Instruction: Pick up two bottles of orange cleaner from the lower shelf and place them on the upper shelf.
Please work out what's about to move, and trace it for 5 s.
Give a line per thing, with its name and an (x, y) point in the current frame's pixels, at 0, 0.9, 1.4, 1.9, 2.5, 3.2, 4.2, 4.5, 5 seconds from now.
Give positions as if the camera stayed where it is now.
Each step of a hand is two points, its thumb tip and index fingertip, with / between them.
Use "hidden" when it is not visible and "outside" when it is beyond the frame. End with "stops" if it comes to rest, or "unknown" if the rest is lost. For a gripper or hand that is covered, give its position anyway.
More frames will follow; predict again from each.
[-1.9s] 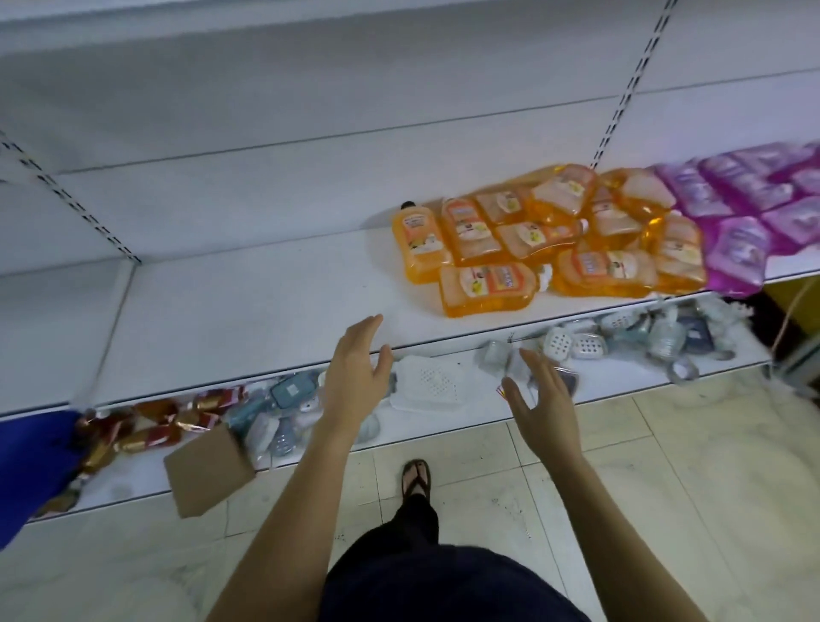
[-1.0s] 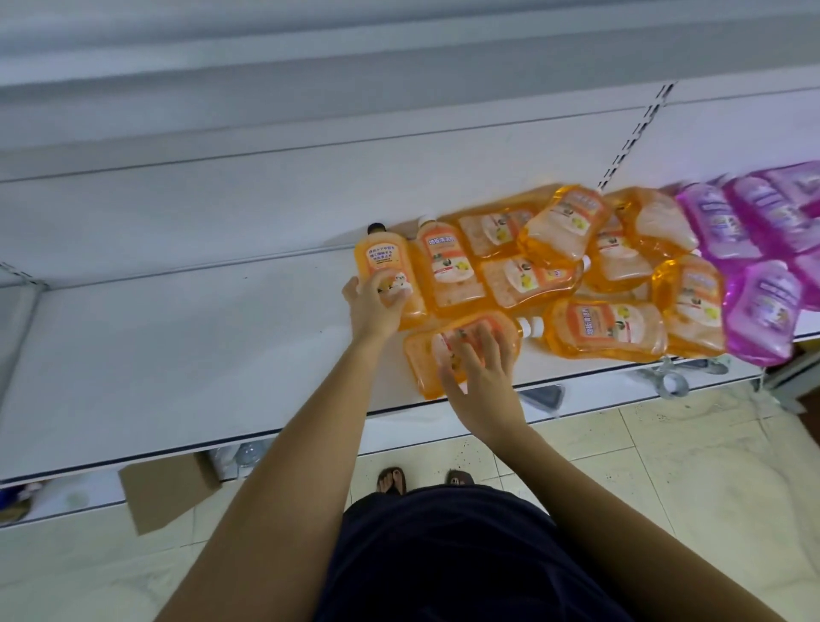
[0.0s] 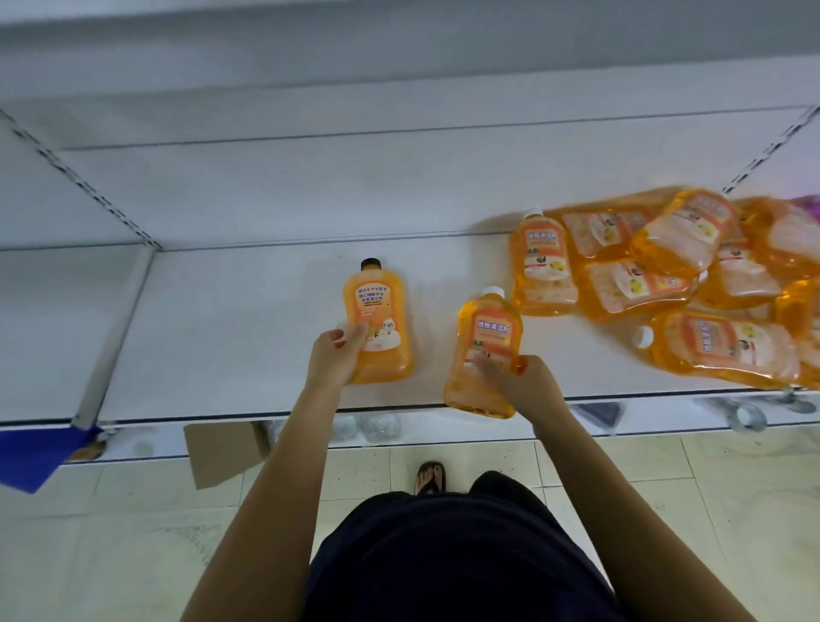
orange cleaner bottle with black cap: (377, 322) (378, 415) outside hidden outside outside outside stops
orange cleaner bottle with white cap: (486, 355) (569, 500) outside hidden hidden hidden hidden hidden outside
left hand: (365, 317)/(361, 331) (379, 453)/(363, 439) unknown
right hand: (470, 354)/(487, 364) (555, 527)/(564, 492) outside/(718, 621) unknown

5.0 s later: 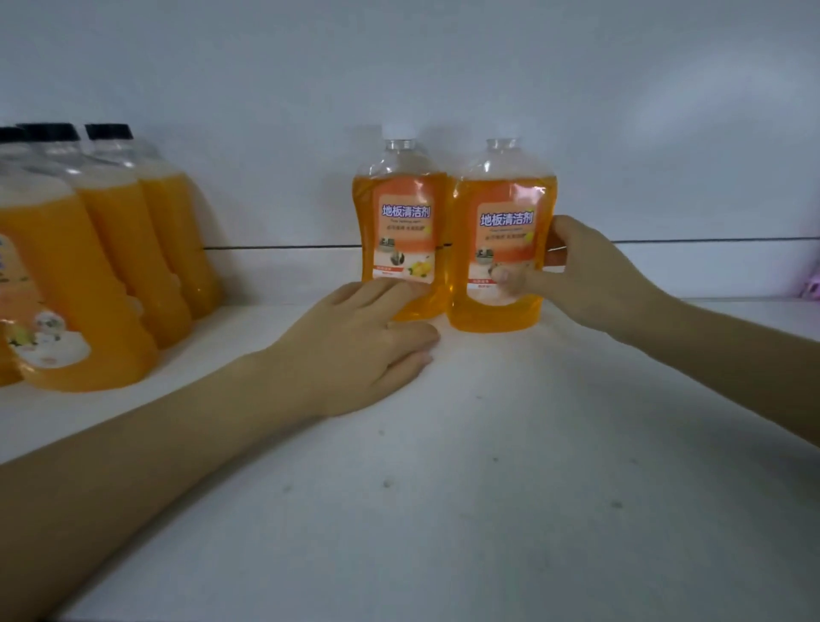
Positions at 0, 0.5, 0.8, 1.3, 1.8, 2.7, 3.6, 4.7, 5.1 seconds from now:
orange cleaner bottle with white cap: (513, 579) (513, 579) (513, 579) (513, 579) (513, 579) (513, 579) outside outside outside
left hand: (421, 351)/(415, 344) (427, 350)/(408, 344) (426, 351)/(403, 331) (474, 416)/(448, 311) outside outside outside outside outside
right hand: (490, 265)/(508, 228) (485, 254)/(510, 221) (489, 277)/(514, 226) (612, 410)/(564, 289) outside outside outside outside outside

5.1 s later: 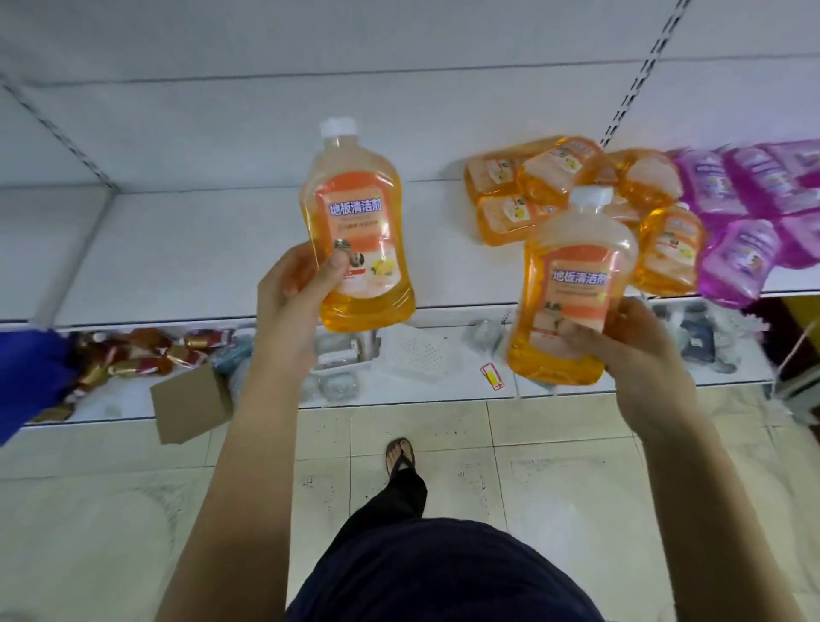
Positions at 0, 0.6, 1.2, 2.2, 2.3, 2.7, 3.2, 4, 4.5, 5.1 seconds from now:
orange cleaner bottle with white cap: (357, 233) hidden hidden outside outside outside outside hidden hidden hidden
orange cleaner bottle with white cap: (571, 292) outside outside outside outside outside stops

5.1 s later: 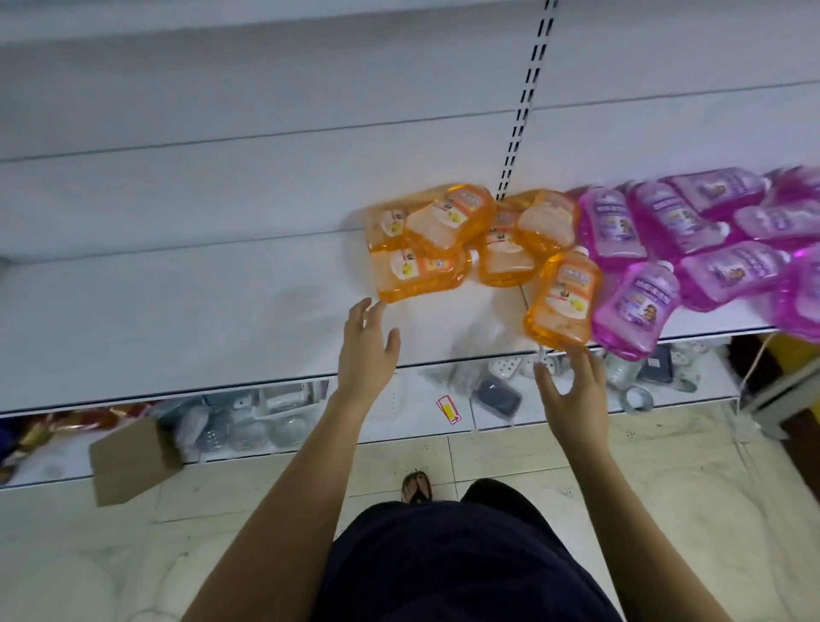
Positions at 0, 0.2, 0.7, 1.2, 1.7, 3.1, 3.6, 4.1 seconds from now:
orange cleaner bottle with white cap: (450, 218) (450, 218) (452, 218) (436, 270) (427, 330) (239, 566) hidden hidden
orange cleaner bottle with white cap: (564, 298) (563, 296) (556, 297) (546, 310) (532, 330) (626, 573) (538, 326) hidden
left hand: (392, 323)/(381, 295) (422, 260)/(400, 228) (457, 229)/(405, 210) (434, 287)/(420, 283) (441, 359)/(410, 343) (251, 605)/(244, 516) unknown
right hand: (540, 364)/(559, 340) (550, 321)/(580, 299) (538, 312)/(579, 298) (516, 329)/(551, 330) (508, 348)/(523, 346) outside/(632, 571) unknown

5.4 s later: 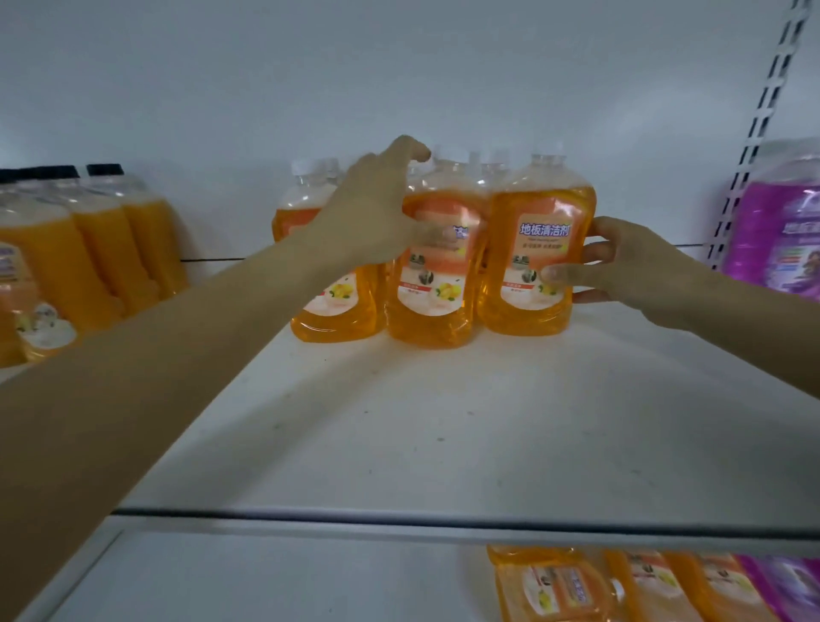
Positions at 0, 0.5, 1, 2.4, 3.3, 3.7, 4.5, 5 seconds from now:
orange cleaner bottle with white cap: (437, 257) (417, 255) (413, 252) hidden hidden hidden hidden hidden
orange cleaner bottle with white cap: (537, 247) (511, 251) (513, 252) hidden hidden hidden hidden hidden
orange cleaner bottle with white cap: (557, 591) (557, 591) (557, 591) (557, 591) (561, 596) (539, 608) outside outside
orange cleaner bottle with white cap: (653, 586) (653, 586) (653, 586) (653, 586) (653, 586) (645, 570) outside outside
left hand: (455, 229)/(433, 155) (419, 222)/(381, 172) (383, 333)/(429, 247) outside outside/(535, 565) outside/(516, 609) outside outside
right hand: (538, 270)/(544, 235) (511, 276)/(516, 240) (536, 338)/(502, 263) outside outside outside/(646, 565) outside outside

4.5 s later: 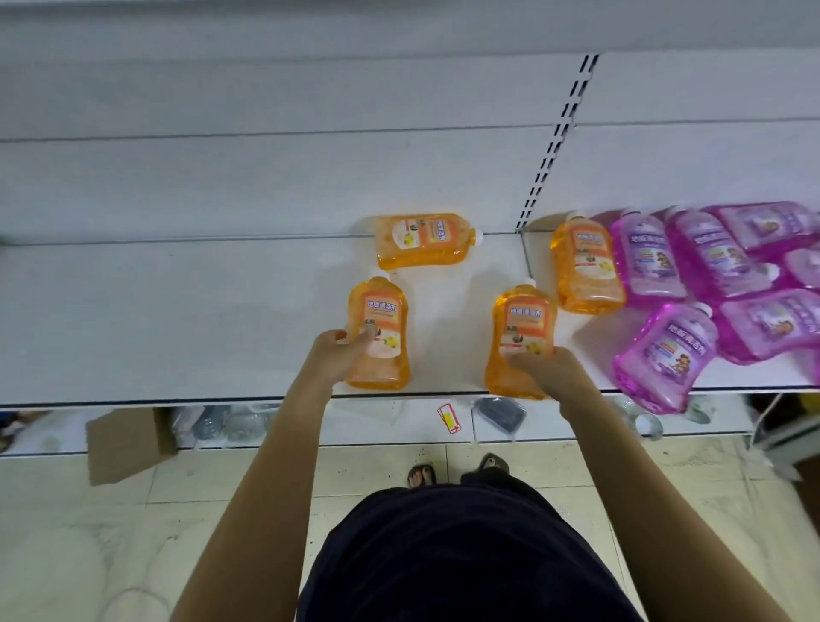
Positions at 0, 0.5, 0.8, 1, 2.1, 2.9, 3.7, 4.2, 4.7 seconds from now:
orange cleaner bottle with white cap: (378, 332) (367, 383) (353, 447) (318, 522) hidden hidden hidden hidden hidden
orange cleaner bottle with white cap: (521, 340) (540, 424) (601, 517) (666, 616) hidden outside outside outside outside
left hand: (374, 323)/(367, 336) (365, 391)/(361, 389) (353, 478)/(348, 447) (319, 579)/(308, 520) unknown
right hand: (495, 353)/(523, 355) (518, 456)/(527, 440) (577, 570)/(590, 532) outside unknown

